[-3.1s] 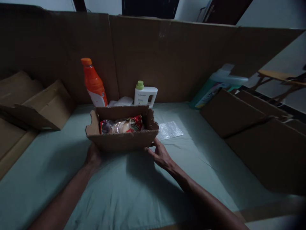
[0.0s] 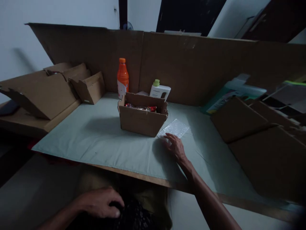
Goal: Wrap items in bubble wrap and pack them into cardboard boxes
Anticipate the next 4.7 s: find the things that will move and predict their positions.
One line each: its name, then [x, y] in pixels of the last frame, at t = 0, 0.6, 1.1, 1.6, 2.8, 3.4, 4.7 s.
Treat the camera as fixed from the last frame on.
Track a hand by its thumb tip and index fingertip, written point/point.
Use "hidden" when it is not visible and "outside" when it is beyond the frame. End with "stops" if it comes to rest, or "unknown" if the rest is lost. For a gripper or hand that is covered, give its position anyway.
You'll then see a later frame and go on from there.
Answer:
bubble wrap sheet: [175, 131] [175, 129] [169, 135] [147, 157] [140, 157] [143, 162] [169, 114]
left hand: [117, 209]/[125, 206] [128, 123]/[124, 114] [132, 155]/[134, 143] [138, 162]/[143, 155] [134, 159]/[138, 152] [134, 163]/[130, 154] [121, 120]/[126, 118]
right hand: [162, 140]/[161, 137] [157, 129]/[157, 121] [165, 147]/[161, 146] [161, 162]/[159, 162] [147, 160]/[144, 158] [150, 161]/[147, 161] [169, 112]/[173, 110]

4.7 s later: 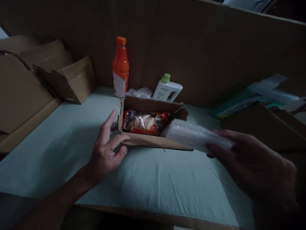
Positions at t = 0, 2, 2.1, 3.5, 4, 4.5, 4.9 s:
cardboard box with shiny snack packet: [152, 125] [158, 122] [168, 130] [252, 149] [257, 135] [231, 127] [231, 127]
bubble wrap sheet: hidden hidden hidden [162, 122] [162, 122] [162, 122] [159, 115]
left hand: [122, 144]/[130, 141] [138, 128]/[131, 115] [140, 136]/[133, 121] [152, 167]/[149, 151] [151, 171]/[153, 166] [150, 170]/[156, 166] [151, 171]/[157, 167]
right hand: [209, 144]/[207, 134] [180, 136]/[176, 125] [182, 143]/[176, 133] [235, 159]/[272, 159] [235, 140]/[272, 150] unknown

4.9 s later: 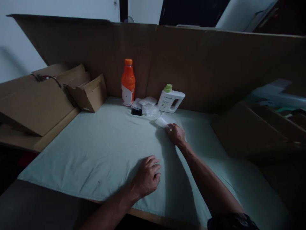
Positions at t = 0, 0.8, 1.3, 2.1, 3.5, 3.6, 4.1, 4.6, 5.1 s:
cardboard box with red packets: [90, 93] [90, 93] [95, 93] [98, 146] hidden [146, 155] [138, 149] [142, 140] [138, 138]
bubble wrap sheet: [164, 121] [148, 97] [148, 97] [148, 97] [150, 105] [157, 112] [181, 143] stops
left hand: [158, 174]/[163, 170] [157, 172]/[161, 165] [91, 88]/[86, 84] [66, 168]/[36, 148] unknown
right hand: [166, 128]/[168, 126] [156, 126]/[154, 124] [155, 128]/[154, 125] [154, 128]/[153, 124] [160, 111]/[157, 111] [171, 121]/[168, 121] [184, 176]/[178, 155] [165, 163]/[163, 145] [181, 161]/[176, 161]

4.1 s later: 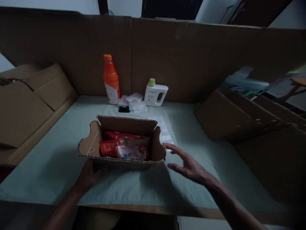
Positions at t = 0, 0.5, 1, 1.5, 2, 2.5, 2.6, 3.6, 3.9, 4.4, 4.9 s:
cardboard box with red packets: [124, 144] [127, 135] [124, 134] [129, 133] [128, 127] [127, 122] stops
bubble wrap sheet: [163, 130] [163, 130] [165, 133] [165, 150] [165, 150] [165, 150] [165, 150] [153, 186] [151, 180] [148, 191] [144, 187]
left hand: [107, 164]/[105, 156] [114, 152]/[107, 143] [109, 156]/[102, 143] [112, 154]/[106, 140] unknown
right hand: [168, 163]/[164, 145] [151, 154]/[149, 137] [167, 150]/[163, 150] [153, 156]/[152, 141] unknown

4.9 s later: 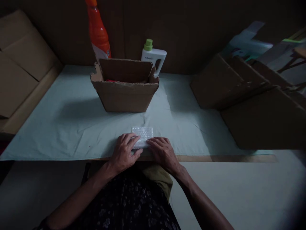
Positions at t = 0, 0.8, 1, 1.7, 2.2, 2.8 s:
cardboard box with red packets: [126, 86] [126, 86] [126, 86] [128, 85] [123, 82] [148, 88]
bubble wrap sheet: [142, 137] [142, 144] [142, 139] [116, 76] hidden hidden
left hand: [138, 147]/[140, 137] [134, 146]/[141, 141] [132, 133]/[133, 122] [105, 99]/[110, 95] [103, 100]/[91, 77] [130, 103]/[124, 89]
right hand: [150, 147]/[145, 144] [149, 146]/[148, 140] [157, 138]/[156, 138] [126, 70]/[126, 71] [132, 71]/[132, 73] [159, 105]/[162, 100]

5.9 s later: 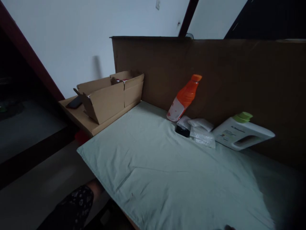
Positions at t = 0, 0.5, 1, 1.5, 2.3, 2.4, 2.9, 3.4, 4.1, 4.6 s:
cardboard box with white carton and jar: [103, 100] [103, 100] [103, 103] [168, 181] [204, 177] [199, 179] [199, 178] [182, 165] [191, 158] [205, 170]
bubble wrap sheet: [203, 137] [203, 137] [203, 137] [203, 137] [203, 137] [203, 137] [277, 163] [297, 228] stops

